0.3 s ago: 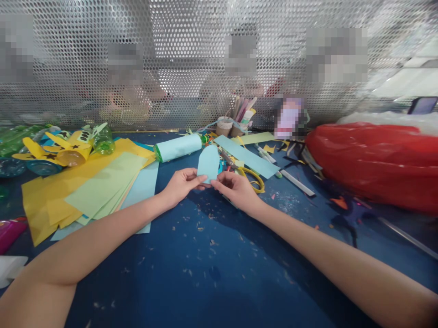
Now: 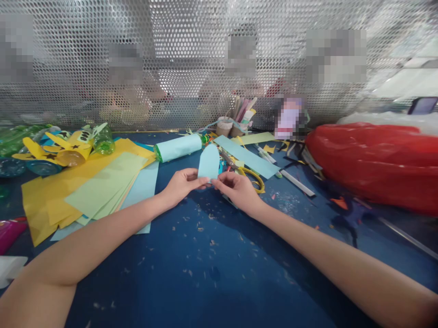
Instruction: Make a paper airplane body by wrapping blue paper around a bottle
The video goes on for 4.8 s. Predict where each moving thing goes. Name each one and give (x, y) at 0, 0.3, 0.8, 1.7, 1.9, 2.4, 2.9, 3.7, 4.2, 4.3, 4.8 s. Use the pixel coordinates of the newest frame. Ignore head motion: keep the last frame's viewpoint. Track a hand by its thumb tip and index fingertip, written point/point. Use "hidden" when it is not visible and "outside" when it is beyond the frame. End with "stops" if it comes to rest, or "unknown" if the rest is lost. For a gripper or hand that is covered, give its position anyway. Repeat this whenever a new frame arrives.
left hand: (211, 179)/(210, 177) (210, 182)/(209, 178) (210, 182)/(209, 177) (209, 178)/(209, 173) (210, 183)/(211, 177) (210, 180)/(206, 186) (210, 181)/(206, 187) (205, 174)/(206, 178) (204, 172)/(205, 178) stops

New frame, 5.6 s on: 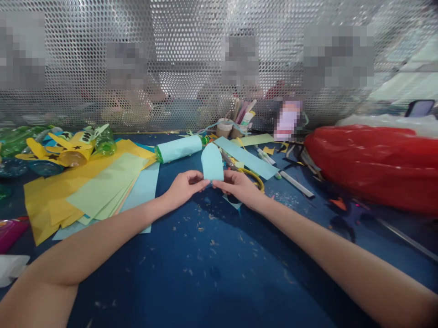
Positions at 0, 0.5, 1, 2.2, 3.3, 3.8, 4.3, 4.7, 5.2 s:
rounded light blue paper cutout: (213, 163) (211, 163) (214, 159) (210, 163) (204, 162) (205, 164) (206, 173) (201, 173) (205, 179)
left hand: (211, 181)/(204, 185) (211, 183)/(206, 187) (207, 177)/(206, 181) (210, 182)/(208, 184) (206, 175)/(207, 179) (209, 177)/(205, 180) (214, 186)/(212, 175) (209, 175)/(208, 175) (210, 179)/(208, 177)
right hand: (211, 184)/(213, 184) (211, 184)/(213, 185) (213, 178)/(211, 182) (210, 184)/(218, 187) (216, 173)/(217, 180) (215, 175)/(220, 178) (211, 182)/(218, 185) (220, 177)/(219, 182) (214, 178)/(212, 179)

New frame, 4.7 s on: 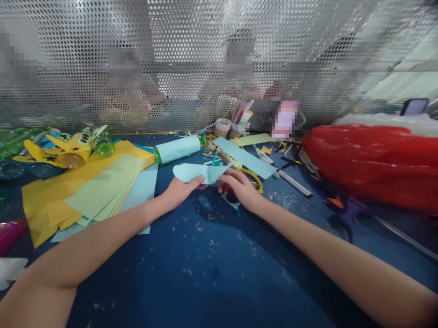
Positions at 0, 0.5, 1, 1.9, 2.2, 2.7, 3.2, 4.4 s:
rounded light blue paper cutout: (200, 173) (204, 179) (196, 178) (197, 174) (198, 172) (203, 162) (205, 171) (214, 180)
left hand: (207, 175)/(206, 175) (209, 179)/(206, 177) (210, 184)/(206, 178) (210, 188)/(211, 183) (211, 187)/(210, 185) (208, 181)/(206, 186) (201, 170)/(201, 168) (201, 167)/(200, 160)
right hand: (218, 176)/(218, 181) (213, 178)/(210, 179) (212, 179)/(215, 180) (210, 181)/(216, 186) (216, 173)/(215, 182) (218, 170)/(218, 177) (220, 169)/(223, 178) (215, 174)/(221, 182)

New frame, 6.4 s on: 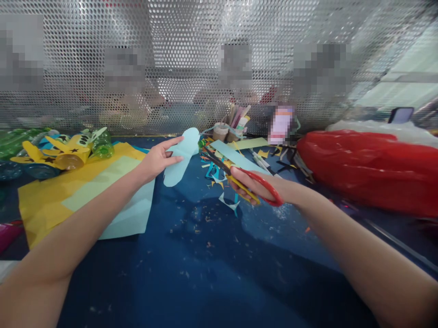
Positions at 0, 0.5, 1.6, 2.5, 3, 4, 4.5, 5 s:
rounded light blue paper cutout: (182, 157) (191, 167) (192, 167) (190, 169) (188, 173) (183, 185) (179, 200) (180, 194)
red and yellow scissors: (241, 178) (234, 185) (233, 186) (232, 185) (231, 188) (255, 187) (262, 187) (262, 187)
left hand: (185, 158)/(184, 138) (193, 170)/(196, 146) (194, 171)/(199, 147) (192, 172)/(197, 149) (193, 175)/(198, 152) (189, 187)/(199, 169) (195, 201)/(210, 183) (194, 192)/(196, 182)
right hand: (228, 168)/(239, 192) (218, 187)/(231, 202) (216, 188)/(233, 201) (213, 186)/(237, 198) (209, 189)/(234, 199) (249, 190)/(263, 189) (215, 191)/(216, 187) (214, 181)/(215, 178)

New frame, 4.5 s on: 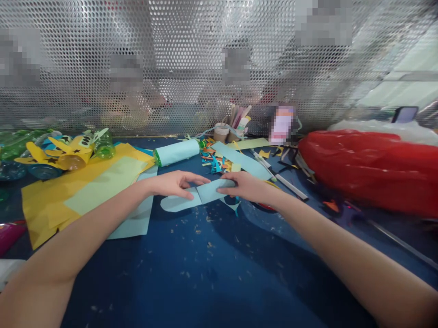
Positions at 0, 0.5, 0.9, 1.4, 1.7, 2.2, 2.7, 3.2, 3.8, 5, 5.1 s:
rounded light blue paper cutout: (180, 200) (181, 194) (184, 193) (182, 190) (181, 191) (180, 193) (181, 191) (182, 186) (186, 181) (181, 176) (181, 176)
rounded light blue paper cutout: (214, 190) (212, 187) (212, 183) (210, 184) (211, 189) (211, 188) (215, 189) (213, 188) (213, 190) (195, 175) (195, 175)
left hand: (196, 201)/(211, 183) (195, 193)/(197, 182) (194, 191)/(199, 184) (193, 184)/(198, 178) (194, 187)/(194, 183) (193, 190)/(196, 184) (193, 185)/(192, 181) (186, 174)/(192, 178) (185, 181)/(192, 171) (190, 189)/(193, 179) (190, 189)/(193, 179)
right hand: (216, 191)/(217, 188) (215, 181)/(215, 178) (216, 180)/(221, 177) (214, 181)/(216, 178) (214, 182)/(214, 178) (215, 182)/(218, 178) (216, 180)/(218, 178) (217, 180)/(220, 177) (216, 182)/(222, 178) (240, 161)/(237, 151) (242, 154)/(237, 145)

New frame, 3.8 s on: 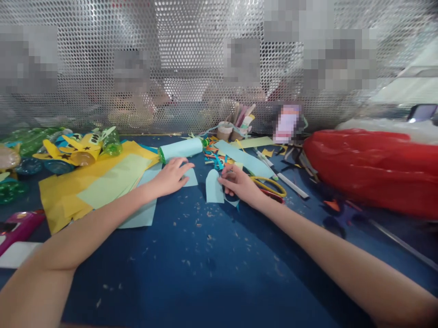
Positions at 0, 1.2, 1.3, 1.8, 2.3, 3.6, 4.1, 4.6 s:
rounded light blue paper cutout: (214, 187) (198, 173) stops
long light blue paper strip: (246, 160) (244, 158) (248, 155) (262, 130) (255, 146) (253, 160) stops
light green paper sheet: (114, 182) (114, 182) (114, 182) (114, 182) (114, 182) (120, 185) (120, 193) (194, 205)
left hand: (188, 177)/(195, 169) (192, 186)/(196, 176) (192, 185)/(195, 176) (192, 185)/(195, 177) (191, 185)/(193, 177) (137, 176)/(131, 169) (133, 173)/(134, 180) (200, 228)/(205, 232)
right hand: (217, 179)/(223, 175) (242, 159)/(240, 150) (245, 152)/(240, 143) (266, 132)/(257, 121) (264, 145)/(254, 135) (246, 150)/(242, 149) (224, 147)/(218, 145) (225, 223)/(223, 225)

